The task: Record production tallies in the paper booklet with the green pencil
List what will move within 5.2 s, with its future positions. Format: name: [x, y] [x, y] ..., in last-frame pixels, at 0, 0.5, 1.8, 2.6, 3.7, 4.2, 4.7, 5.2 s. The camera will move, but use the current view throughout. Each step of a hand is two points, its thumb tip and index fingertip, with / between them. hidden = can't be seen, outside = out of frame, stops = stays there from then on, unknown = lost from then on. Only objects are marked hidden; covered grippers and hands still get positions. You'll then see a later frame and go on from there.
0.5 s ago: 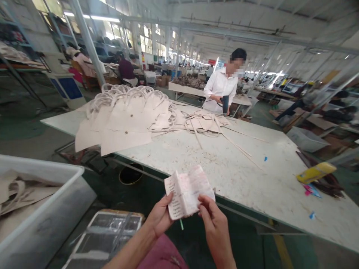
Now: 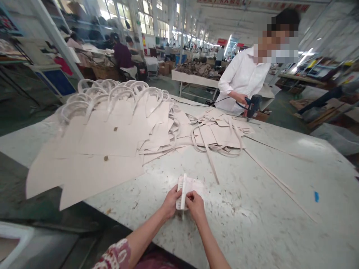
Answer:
small paper booklet: [190, 192] [192, 190] [179, 192] [173, 190] stops
green pencil: [183, 213] hidden [197, 193] [195, 192] [186, 209] [192, 201] [187, 203] [190, 198]
left hand: [185, 190]/[186, 185] [179, 190]/[178, 177] [166, 205]/[176, 196] [165, 207]/[174, 204] [170, 216]/[176, 203] [162, 215]/[169, 206] stops
right hand: [185, 198]/[186, 199] [184, 191]/[185, 193] [196, 191]/[197, 185] [193, 190]/[194, 191] [180, 200]/[180, 199] [183, 196]/[183, 197] [179, 197]/[179, 197] [181, 194]/[182, 196]

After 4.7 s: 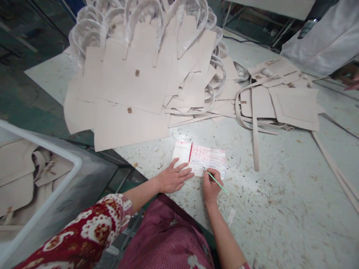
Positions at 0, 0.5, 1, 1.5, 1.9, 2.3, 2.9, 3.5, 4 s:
green pencil: [217, 182] [221, 178] [222, 175] [220, 175] [211, 180] [214, 177] [213, 177] [210, 177] [219, 177]
right hand: [207, 173]/[207, 172] [211, 170]/[210, 172] [212, 166]/[212, 166] [210, 167]/[210, 166] [200, 170]/[199, 170] [204, 168]/[202, 169] [202, 169]/[200, 170] [199, 169]/[199, 170] [209, 168]/[208, 168]

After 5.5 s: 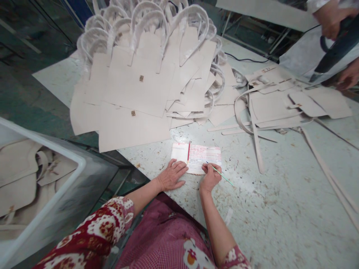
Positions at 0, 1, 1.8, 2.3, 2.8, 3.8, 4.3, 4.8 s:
green pencil: [221, 175] [221, 178] [209, 173] [204, 175] stops
left hand: [184, 183]/[188, 170] [194, 160]/[193, 149] [197, 160]/[194, 148] [196, 161]/[194, 149] stops
right hand: [210, 165]/[211, 166] [212, 167]/[212, 166] [199, 167]/[198, 169] [195, 169]/[193, 170] stops

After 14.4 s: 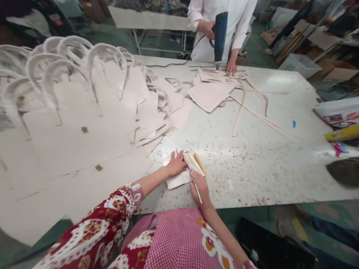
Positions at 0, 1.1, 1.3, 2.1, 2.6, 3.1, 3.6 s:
green pencil: [197, 190] [198, 178] [194, 179] [190, 176] [183, 168] [188, 185] hidden
left hand: [185, 169]/[192, 162] [183, 171]/[192, 161] [182, 169]/[190, 157] [173, 180]/[160, 162] [174, 178]/[163, 161] [172, 178]/[162, 159] [180, 169]/[169, 156]
right hand: [193, 183]/[189, 175] [197, 177]/[192, 166] [193, 179]/[188, 167] [192, 177]/[185, 164] [183, 165]/[181, 163] [190, 174]/[183, 171] [184, 169]/[181, 157]

